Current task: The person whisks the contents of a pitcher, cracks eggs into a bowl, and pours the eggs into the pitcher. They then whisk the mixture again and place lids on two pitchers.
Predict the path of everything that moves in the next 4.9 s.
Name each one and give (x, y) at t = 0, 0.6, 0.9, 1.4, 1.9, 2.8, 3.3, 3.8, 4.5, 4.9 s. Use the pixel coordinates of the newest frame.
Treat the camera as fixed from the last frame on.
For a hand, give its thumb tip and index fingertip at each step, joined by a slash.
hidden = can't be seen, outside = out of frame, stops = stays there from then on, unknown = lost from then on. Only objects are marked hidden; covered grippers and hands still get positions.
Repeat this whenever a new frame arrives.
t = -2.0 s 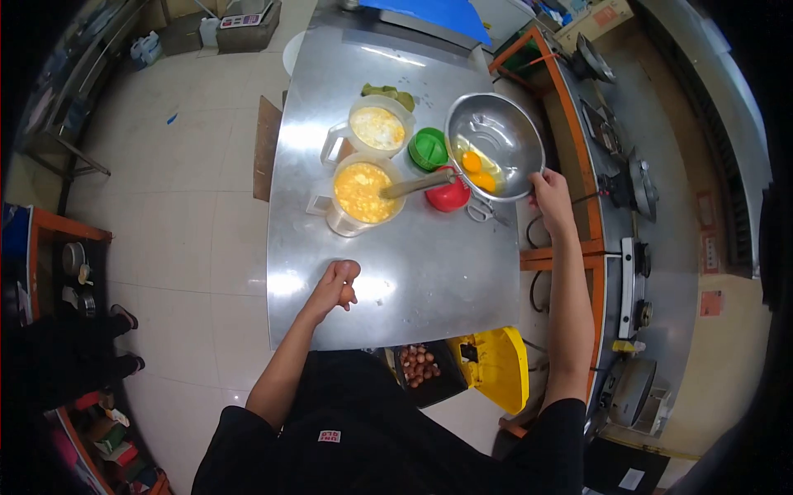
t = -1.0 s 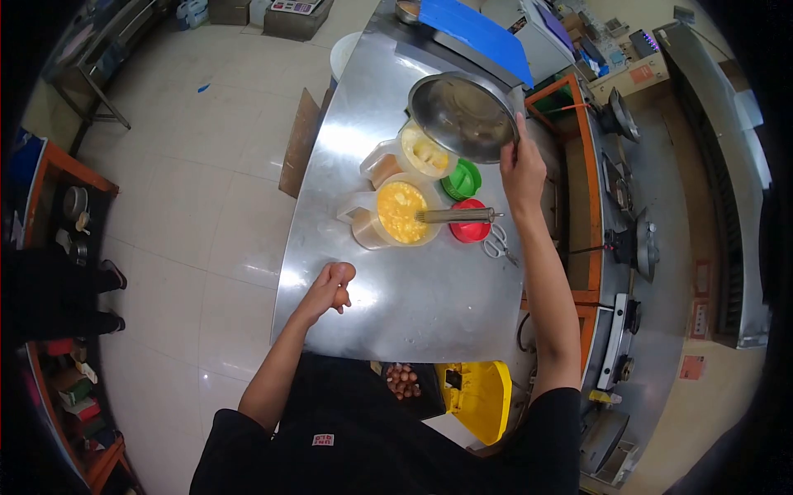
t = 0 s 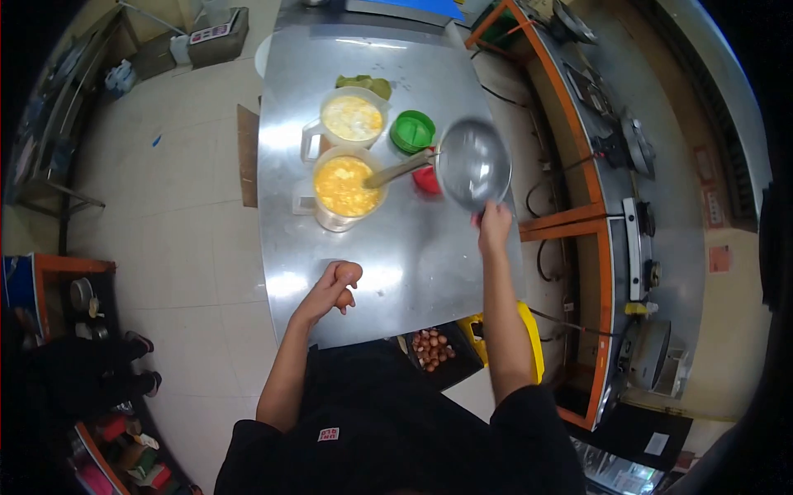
stainless steel bowl: (473, 165) (457, 247) stops
brown egg: (349, 272) (456, 281) (471, 275) (477, 259) (467, 253) (481, 261) (504, 308) hidden hidden hidden
brown egg: (343, 298) (435, 295) (445, 268) (460, 255) (456, 251) (448, 239) (453, 235) (484, 312) (462, 326) (471, 328)
left hand: (351, 272)/(352, 268) (455, 271)/(450, 279) (454, 235)/(452, 248) (470, 228)/(463, 234) (462, 226)/(457, 232) (451, 214)/(449, 225) (456, 221)/(459, 221) (496, 303)/(491, 291) (437, 239)/(443, 237) (415, 232)/(423, 230)
right hand: (487, 199)/(484, 207) (455, 288)/(463, 268) (479, 270)/(480, 262) (486, 255)/(477, 250) (469, 251)/(464, 249) (480, 258)/(493, 232) (495, 308)/(505, 298) (492, 309)/(487, 302) (483, 315)/(471, 317) (484, 315)/(479, 317)

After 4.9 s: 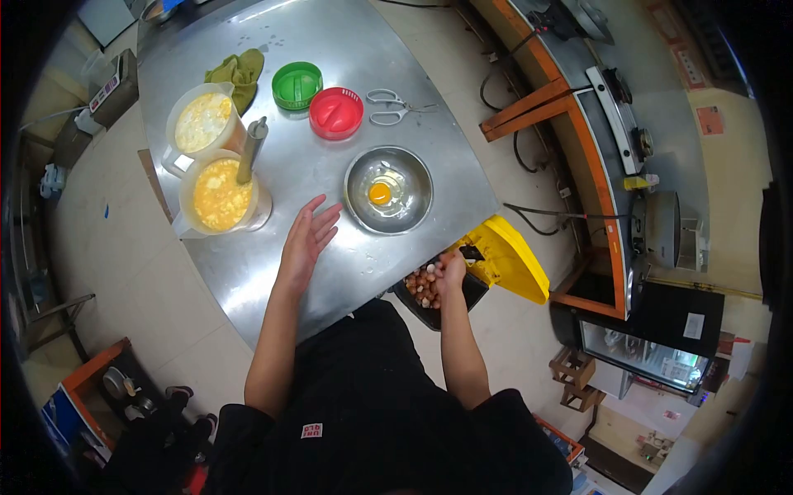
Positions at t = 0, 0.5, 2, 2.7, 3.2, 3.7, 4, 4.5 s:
stainless steel bowl: (388, 189) (388, 189) (388, 189) (388, 190) (393, 150) (291, 112) (284, 152) (290, 233)
brown egg: (444, 267) (404, 196) (453, 220) hidden hidden hidden hidden hidden
left hand: (306, 208)/(324, 196) (265, 219)/(286, 204) (238, 273)/(251, 266) (208, 291)/(214, 287) (212, 289)/(212, 288) stops
right hand: (454, 248)/(449, 252) (404, 184)/(400, 181) (439, 226)/(451, 209) (414, 210)/(415, 214) (453, 164)/(452, 171) (370, 99)/(371, 108) (352, 131)/(353, 140) (350, 209)/(349, 212)

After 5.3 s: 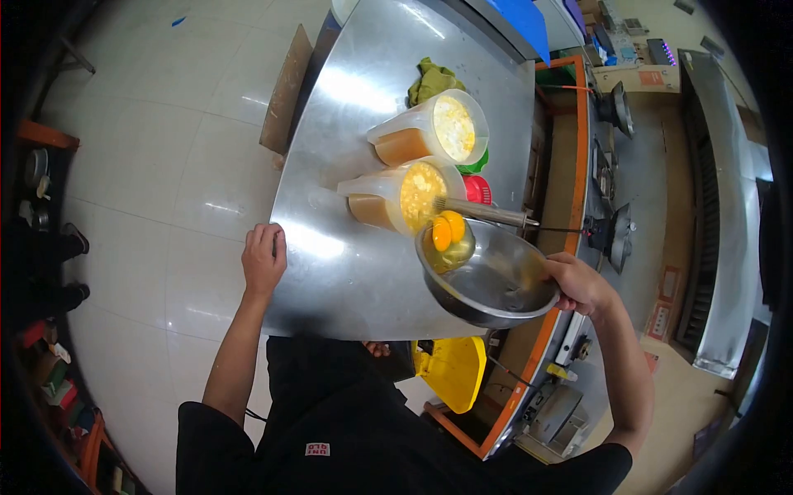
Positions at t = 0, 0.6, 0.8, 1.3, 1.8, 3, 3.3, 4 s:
stainless steel bowl: (488, 271) (503, 272) (523, 259) (518, 205) (481, 211) (448, 333) (456, 278) (456, 278)
left hand: (280, 233)/(279, 231) (277, 233)/(276, 231) (277, 233)/(277, 230) (278, 234)/(278, 232) (283, 236)/(282, 233) (291, 260)/(277, 247) (293, 260)/(281, 247) (277, 246)/(272, 235)
right hand: (542, 268)/(543, 282) (563, 242)/(562, 255) (593, 224)/(598, 238) (569, 179)/(580, 187) (548, 209)/(557, 213) (444, 369)/(443, 362) (456, 339)/(453, 331) (514, 323)/(518, 316)

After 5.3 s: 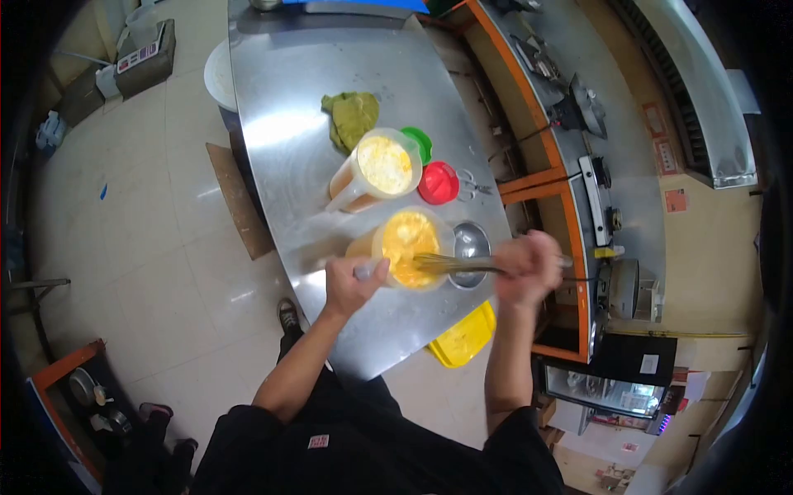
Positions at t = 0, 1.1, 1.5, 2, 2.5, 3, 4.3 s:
clear plastic pitcher of yellow beaten egg: (401, 249) (401, 251) (404, 247) (399, 255) (391, 257) (398, 258) (392, 264)
metal whisk: (477, 264) (473, 254) (458, 258) (467, 259) (444, 271) (442, 266) (435, 254)
left hand: (387, 263)/(366, 279) (389, 264)/(366, 275) (389, 259)/(366, 273) (387, 261)/(362, 274) (380, 270)/(359, 282) (377, 268)/(363, 277) (364, 269)/(359, 280)
right hand: (542, 232)/(535, 269) (552, 226)/(544, 259) (497, 231)/(494, 262) (492, 226)/(487, 254) (482, 246)/(480, 270) (481, 242)/(477, 258) (473, 218)/(473, 248)

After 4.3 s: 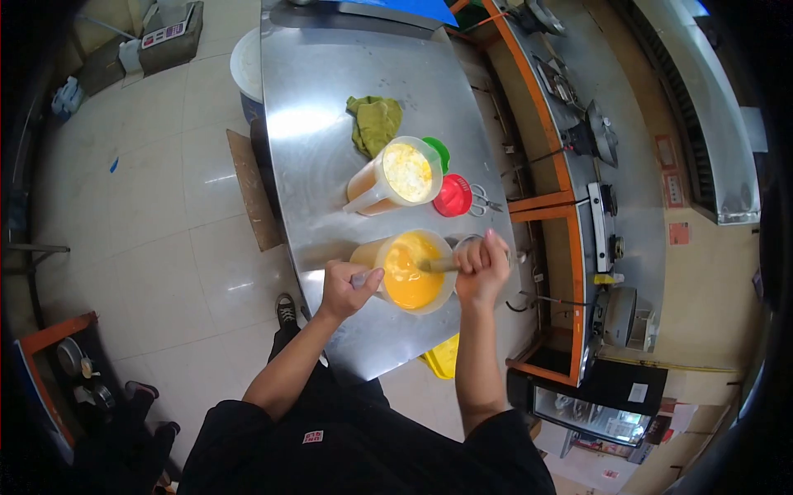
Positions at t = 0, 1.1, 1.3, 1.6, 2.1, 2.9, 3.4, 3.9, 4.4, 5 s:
clear plastic pitcher of yellow beaten egg: (405, 270) (394, 260) (399, 263) (394, 271) (389, 261) (390, 256) (390, 253) (399, 264) (403, 263) (408, 261)
metal whisk: (449, 264) (435, 279) (438, 297) (404, 254) (432, 279) (447, 268) (441, 274) (426, 275) (473, 279) (487, 265)
left hand: (380, 271)/(373, 282) (373, 261)/(364, 273) (377, 263)/(371, 275) (380, 270)/(369, 281) (368, 268)/(363, 279) (369, 257)/(365, 268) (371, 260)/(365, 270) (379, 268)/(370, 279) (375, 264)/(368, 272) (382, 273)/(373, 285)
right hand: (490, 232)/(487, 262) (465, 254)/(464, 281) (462, 294)/(465, 321) (381, 227)/(401, 255) (475, 258)/(473, 289) (534, 266)/(524, 292) (500, 269)/(492, 292) (428, 275)/(447, 296) (536, 266)/(522, 294) (480, 249)/(480, 270)

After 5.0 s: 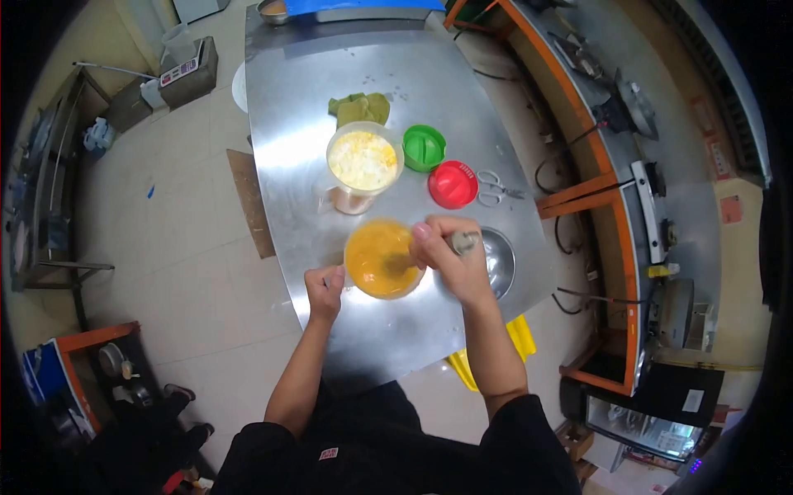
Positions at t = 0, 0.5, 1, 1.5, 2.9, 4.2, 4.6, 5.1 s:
metal whisk: (428, 254) (384, 258) (422, 296) (414, 329) (358, 267) (299, 167) (284, 135) (331, 122)
green plastic lid: (423, 147) (423, 147) (425, 148) (426, 180) (457, 235) (499, 263) (500, 266) (490, 263)
left hand: (341, 272)/(339, 286) (404, 277)/(397, 249) (455, 321)/(415, 270) (428, 357)/(392, 288) (328, 254)/(314, 203) (253, 94)/(260, 108) (227, 98)/(234, 110) (299, 82)/(295, 83)
right hand: (412, 232)/(422, 261) (417, 249)/(395, 211) (434, 173)/(434, 162) (451, 181)/(442, 181) (447, 256)/(478, 212) (510, 273)/(517, 241) (513, 275)/(516, 245) (489, 297)/(515, 231)

